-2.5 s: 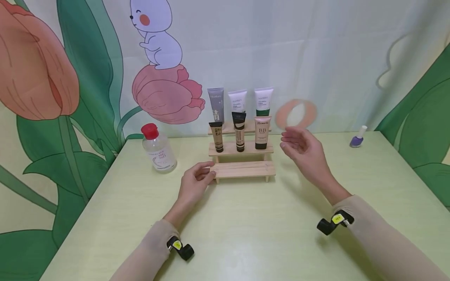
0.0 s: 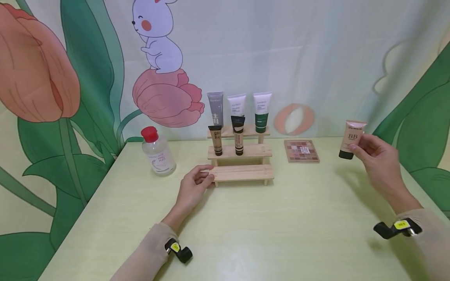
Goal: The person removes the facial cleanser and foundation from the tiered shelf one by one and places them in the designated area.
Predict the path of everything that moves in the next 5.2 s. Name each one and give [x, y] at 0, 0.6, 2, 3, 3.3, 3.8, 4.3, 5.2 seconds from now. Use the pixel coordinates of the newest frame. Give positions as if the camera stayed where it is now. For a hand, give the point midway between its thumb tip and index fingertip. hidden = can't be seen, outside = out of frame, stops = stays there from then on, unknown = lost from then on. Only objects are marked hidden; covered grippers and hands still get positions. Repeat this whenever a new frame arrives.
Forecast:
pink BB cream tube with black cap: [351, 140] [367, 165] [367, 184] [362, 183] stops
beige foundation tube with black ends: [238, 136] [238, 136] [238, 136] [238, 136] [238, 136] [238, 136] [239, 135] [259, 129]
right hand: [341, 142] [357, 162] [363, 173] [297, 139] [271, 140] [247, 139] [237, 139] [255, 133]

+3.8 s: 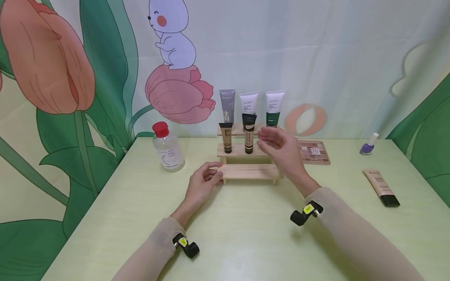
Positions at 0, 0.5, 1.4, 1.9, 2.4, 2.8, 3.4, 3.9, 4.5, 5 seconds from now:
beige foundation tube with black ends: [249, 133] [249, 133] [269, 127] [306, 122] [337, 125] [346, 145] [347, 172] [344, 186] [342, 190] [339, 187]
right hand: [257, 137] [247, 137] [265, 131] [298, 126] [325, 129] [335, 148] [337, 169] [333, 178] [333, 180] [338, 171]

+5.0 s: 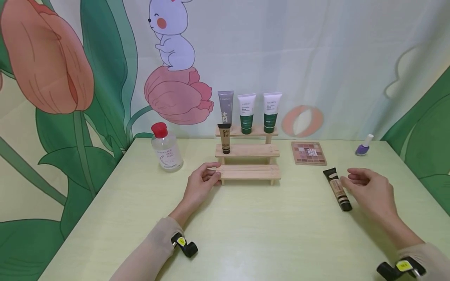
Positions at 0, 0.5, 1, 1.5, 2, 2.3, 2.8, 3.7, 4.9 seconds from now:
small tan foundation tube with black cap: [225, 138] [225, 138] [225, 138] [225, 138] [225, 138] [225, 139] [230, 138] [267, 133] [302, 150]
right hand: [334, 171] [316, 148] [274, 139] [244, 136] [228, 136] [226, 137] [229, 137] [264, 133] [297, 148]

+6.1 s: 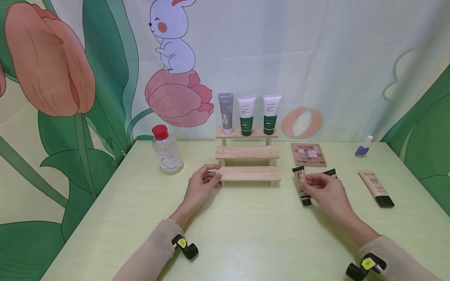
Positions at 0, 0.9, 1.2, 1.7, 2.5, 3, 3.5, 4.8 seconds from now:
white and green facial cleanser tube: [271, 115] [271, 115] [271, 115] [271, 115] [271, 114] [271, 115] [281, 111] [374, 130]
right hand: [295, 178] [303, 168] [301, 147] [283, 125] [268, 116] [268, 117] [277, 114] [362, 132]

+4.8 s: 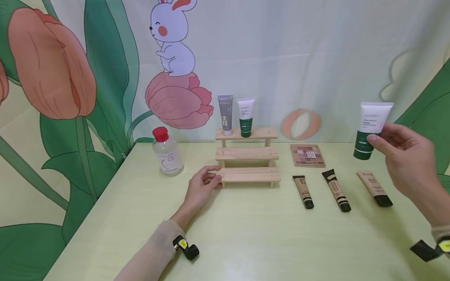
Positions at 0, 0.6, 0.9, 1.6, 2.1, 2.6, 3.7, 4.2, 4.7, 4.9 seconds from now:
white and green facial cleanser tube: [371, 130] [400, 174] [407, 200] [403, 230] [402, 234] stops
right hand: [359, 132] [387, 170] [395, 193] [388, 216] [392, 219] [394, 220] [346, 162] [284, 131] [259, 119] [253, 118]

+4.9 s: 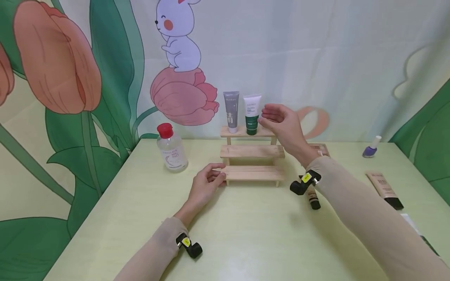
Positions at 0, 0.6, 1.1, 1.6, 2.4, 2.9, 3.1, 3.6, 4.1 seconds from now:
white and green facial cleanser tube: [252, 115] [253, 114] [257, 112] [276, 106] [336, 97] [371, 110] [379, 122] [398, 160] [387, 209]
right hand: [259, 115] [249, 117] [254, 113] [271, 109] [328, 101] [362, 112] [369, 121] [387, 155] [374, 199]

